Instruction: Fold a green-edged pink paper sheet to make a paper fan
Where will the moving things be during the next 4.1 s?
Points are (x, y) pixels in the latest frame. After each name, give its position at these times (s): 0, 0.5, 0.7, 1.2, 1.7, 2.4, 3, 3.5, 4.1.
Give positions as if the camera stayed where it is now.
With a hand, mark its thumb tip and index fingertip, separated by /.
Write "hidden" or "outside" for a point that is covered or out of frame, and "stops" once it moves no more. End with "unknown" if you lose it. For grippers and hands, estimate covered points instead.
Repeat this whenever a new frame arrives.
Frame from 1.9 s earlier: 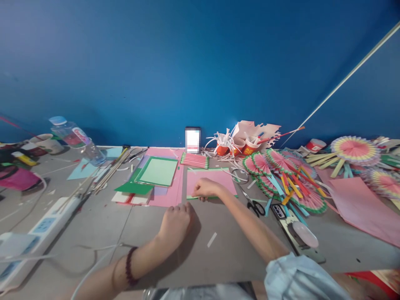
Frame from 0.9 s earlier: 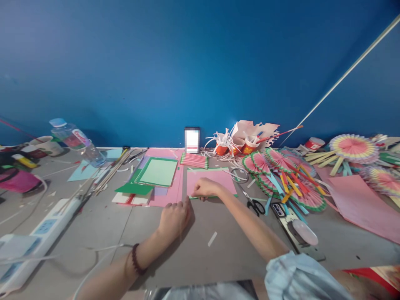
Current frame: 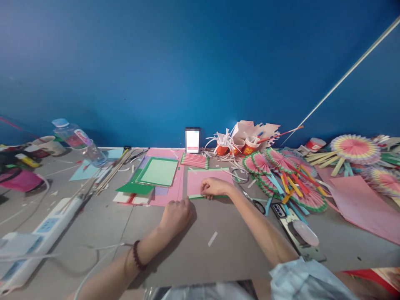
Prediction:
left hand: (185, 208)/(187, 198) (185, 207)/(187, 198) (185, 207)/(187, 198) (184, 205)/(185, 202) (199, 212)/(202, 200) (199, 213)/(203, 198) (200, 213)/(204, 198) (199, 213)/(205, 199) (207, 212)/(208, 196)
right hand: (202, 196)/(202, 195) (204, 196)/(204, 195) (204, 196)/(204, 195) (205, 196)/(203, 196) (205, 195)/(202, 195) (214, 194)/(210, 195) (214, 195)/(210, 195) (213, 196)/(213, 194) (214, 198)/(218, 191)

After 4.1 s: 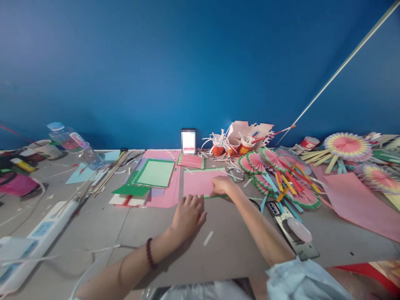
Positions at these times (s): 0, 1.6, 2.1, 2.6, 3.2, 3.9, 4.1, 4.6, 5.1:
light green paper strip: hidden hidden hidden hidden hidden (221, 171) (207, 176) (199, 192) (198, 194)
white tape backing strip: hidden hidden (225, 160) (204, 170) hidden hidden hidden hidden hidden
left hand: (203, 212)/(204, 197) (193, 201)/(196, 200) (195, 200)/(198, 199) (199, 200)/(202, 196) (197, 202)/(199, 205) (197, 200)/(201, 198) (197, 197)/(200, 193) (195, 194)/(196, 198) (195, 195)/(197, 196)
right hand: (210, 197)/(214, 191) (234, 177)/(236, 180) (230, 168)/(231, 171) (213, 178)/(215, 178) (235, 170)/(233, 169) (228, 168)/(229, 170) (211, 176)/(212, 178) (198, 193)/(198, 193) (198, 196)/(200, 196)

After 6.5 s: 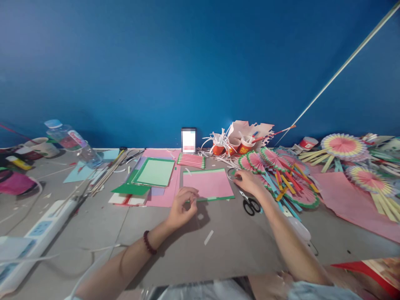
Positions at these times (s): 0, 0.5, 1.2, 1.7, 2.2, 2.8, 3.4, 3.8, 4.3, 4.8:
thin roll of double-sided tape: (235, 174) (235, 173) (212, 183) (209, 192) (208, 193) (209, 192) (210, 195) (214, 195) (216, 199) (209, 207)
left hand: (195, 201)/(193, 207) (200, 206)/(199, 212) (197, 199)/(203, 195) (200, 201)/(204, 195) (201, 198)/(201, 200) (200, 200)/(202, 198) (199, 198)/(201, 201) (198, 195)/(197, 184) (200, 190)/(197, 189) (197, 192)/(194, 192)
right hand: (235, 178)/(234, 178) (237, 176)/(236, 177) (212, 195)/(208, 194) (205, 202)/(202, 203) (205, 202)/(202, 203) (207, 200)/(204, 201) (208, 200)/(204, 200) (212, 193)/(213, 194) (220, 188)/(221, 191) (204, 200)/(207, 206)

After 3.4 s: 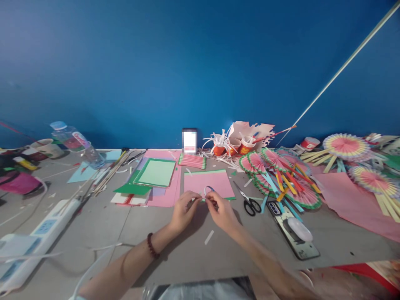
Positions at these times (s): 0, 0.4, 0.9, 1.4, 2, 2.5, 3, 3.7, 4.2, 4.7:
thin roll of double-sided tape: (211, 195) (214, 195) (216, 199) (209, 207) (205, 205) stops
left hand: (199, 198)/(202, 201) (198, 195)/(197, 184) (200, 190)/(198, 190) (198, 192)/(194, 192) (198, 194)/(197, 196) (202, 199)/(202, 200) stops
right hand: (208, 200)/(205, 201) (213, 194)/(213, 194) (220, 188)/(221, 191) (204, 200)/(207, 206) (202, 205)/(202, 209) (205, 201)/(205, 206) stops

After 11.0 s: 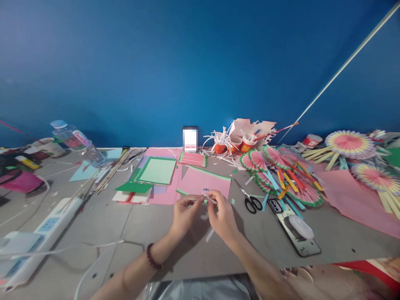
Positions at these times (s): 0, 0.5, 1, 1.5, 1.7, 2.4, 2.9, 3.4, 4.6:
thin roll of double-sided tape: (209, 197) (209, 197) (209, 197) (210, 196) (209, 198) (208, 197) (208, 198) (208, 199) (233, 170)
light green paper strip: (198, 197) (196, 196) (197, 196) (196, 196) (194, 195) (195, 193) (197, 197) (198, 218) (200, 225)
left hand: (203, 198)/(203, 199) (204, 196)/(204, 196) (204, 199)/(204, 198) (205, 198)/(204, 198) (202, 194)/(202, 193) (206, 198)/(204, 200) (206, 199)/(206, 201) (206, 209)/(210, 207) (207, 217)/(210, 211)
right hand: (211, 201)/(206, 195) (211, 201)/(207, 195) (211, 201)/(208, 195) (212, 202)/(207, 195) (211, 201)/(208, 195) (209, 200)/(207, 196) (210, 201)/(207, 196) (211, 204)/(210, 198) (234, 177)/(229, 175)

